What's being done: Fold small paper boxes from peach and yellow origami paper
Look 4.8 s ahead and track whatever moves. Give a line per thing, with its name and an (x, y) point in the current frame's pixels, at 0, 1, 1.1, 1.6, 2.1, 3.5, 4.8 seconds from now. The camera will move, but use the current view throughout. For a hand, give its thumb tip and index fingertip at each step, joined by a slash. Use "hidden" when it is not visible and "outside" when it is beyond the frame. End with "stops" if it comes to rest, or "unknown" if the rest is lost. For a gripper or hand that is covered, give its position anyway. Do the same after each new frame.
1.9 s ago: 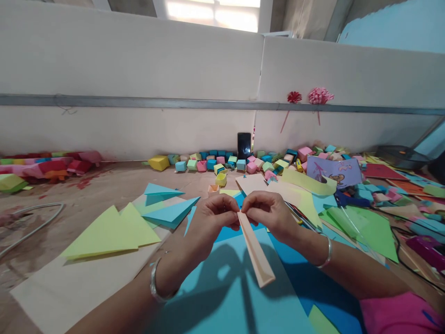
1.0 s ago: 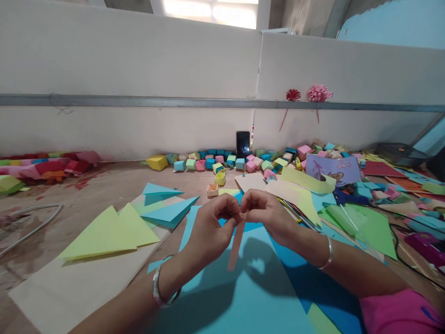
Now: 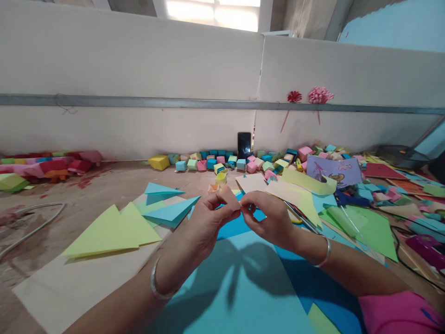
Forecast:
narrow peach paper strip: (229, 198) (248, 184) (245, 183) (245, 193) (236, 187) (239, 234) (242, 237)
left hand: (242, 207)/(236, 205) (244, 209)/(244, 204) (242, 208)/(244, 203) (244, 211)/(240, 210) (241, 208)/(239, 209) (243, 209)/(238, 205) (245, 210)/(244, 212)

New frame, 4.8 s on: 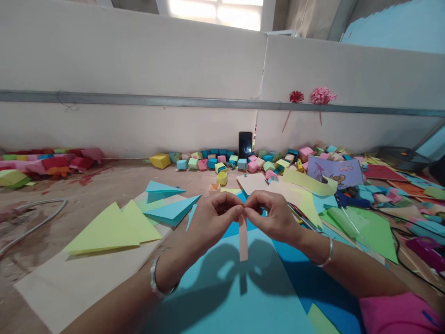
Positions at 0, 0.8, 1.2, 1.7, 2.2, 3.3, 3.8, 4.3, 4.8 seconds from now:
narrow peach paper strip: (243, 237) (244, 192) (244, 190) (240, 195) (242, 193) (242, 222) (241, 220) (239, 226) (240, 219)
left hand: (246, 209)/(245, 211) (242, 202)/(243, 202) (246, 206)/(243, 202) (244, 209)/(243, 205) (245, 206)/(244, 209) (245, 208)/(243, 208) (242, 208)/(241, 204) (245, 212)/(243, 217) (241, 201)/(239, 205)
right hand: (246, 210)/(247, 215) (245, 206)/(246, 209) (245, 204)/(247, 207) (243, 209)/(245, 215) (244, 209)/(246, 215) (249, 210)/(247, 211) (244, 209)/(246, 210) (246, 215)/(249, 217) (246, 214)/(235, 211)

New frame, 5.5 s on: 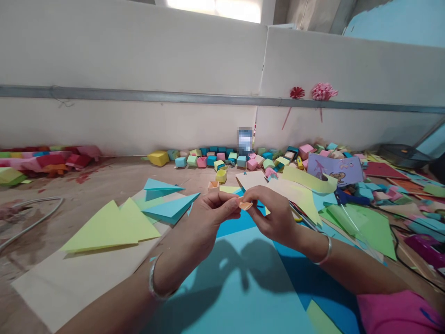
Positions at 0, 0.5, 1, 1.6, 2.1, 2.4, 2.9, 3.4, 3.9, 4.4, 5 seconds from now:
narrow peach paper strip: (245, 204) (247, 197) (247, 199) (251, 209) (240, 201) (246, 211) (242, 210) (242, 215) (242, 215) (242, 217) (240, 207)
left hand: (241, 201)/(241, 204) (244, 201)/(245, 205) (244, 209)/(244, 206) (251, 220)/(249, 223) (247, 211)/(241, 209) (249, 213)/(240, 216) (248, 211)/(243, 210) (243, 209)/(242, 210) (244, 209)/(244, 210) (243, 211)/(243, 214) (242, 199)/(239, 204)
right hand: (247, 205)/(244, 207) (246, 205)/(248, 204) (247, 205)/(247, 203) (250, 222)/(259, 230) (245, 212)/(246, 209) (248, 215)/(250, 211) (249, 208)/(247, 209) (244, 210)/(247, 208) (248, 212)/(248, 215) (248, 211)/(250, 218) (249, 208)/(241, 209)

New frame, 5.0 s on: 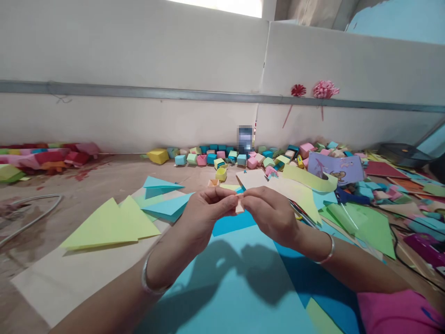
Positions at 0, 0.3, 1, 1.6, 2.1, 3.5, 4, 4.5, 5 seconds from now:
narrow peach paper strip: (239, 205) (242, 199) (243, 200) (240, 201) (243, 205) (260, 221) (229, 181) (213, 180) (212, 201)
left hand: (242, 197)/(238, 203) (243, 200)/(243, 201) (245, 207)/(241, 203) (246, 207)/(240, 207) (246, 209)/(241, 208) (253, 231)/(248, 237) (225, 183)/(222, 188) (212, 169)/(204, 163) unknown
right hand: (249, 207)/(241, 207) (249, 203)/(246, 205) (246, 203)/(247, 199) (243, 207)/(246, 206) (248, 207)/(250, 206) (258, 225)/(266, 236) (239, 216)/(243, 222) (234, 236)/(234, 238) (234, 236)/(232, 237)

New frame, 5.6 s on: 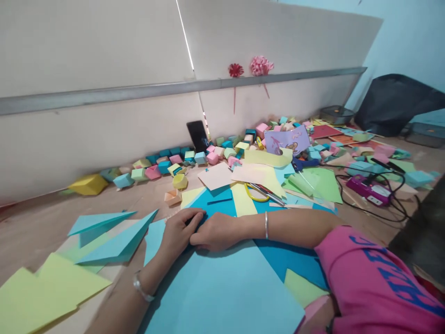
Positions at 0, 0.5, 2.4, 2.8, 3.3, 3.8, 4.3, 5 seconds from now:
small peach paper sheet: (216, 176) (216, 176) (225, 201) (220, 194) (214, 213) (204, 210) (207, 257) (213, 256)
left hand: (204, 214)/(206, 215) (204, 216)/(207, 216) (213, 215)/(206, 201) (189, 203)/(197, 215) (186, 210)/(192, 208) (158, 233)/(174, 235) (182, 292)/(190, 296) (194, 277)/(194, 285)
right hand: (200, 246)/(204, 244) (199, 248)/(202, 243) (220, 208)/(222, 205) (215, 192)/(223, 186) (212, 204)/(217, 205) (213, 214)/(210, 218) (224, 252)/(228, 256) (221, 251)/(231, 252)

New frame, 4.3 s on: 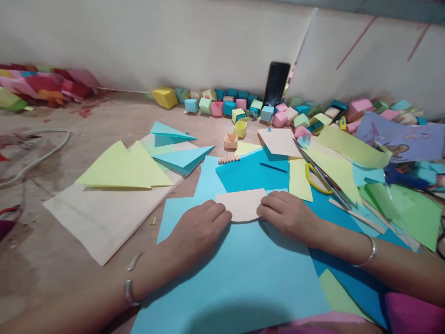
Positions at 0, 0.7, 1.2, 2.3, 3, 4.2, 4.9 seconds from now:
small peach paper sheet: (242, 205) (245, 206) (245, 206) (246, 213) (246, 218) (243, 217) (244, 212)
left hand: (220, 220)/(224, 226) (232, 215)/(228, 219) (232, 215)/(227, 219) (233, 223)/(227, 230) (233, 226)/(226, 235) (220, 242)/(225, 252) (236, 240)/(237, 233)
right hand: (265, 211)/(264, 216) (260, 209)/(267, 215) (259, 210)/(267, 214) (259, 219)/(265, 224) (259, 225)/(268, 227) (278, 246)/(274, 257) (271, 237)/(275, 247)

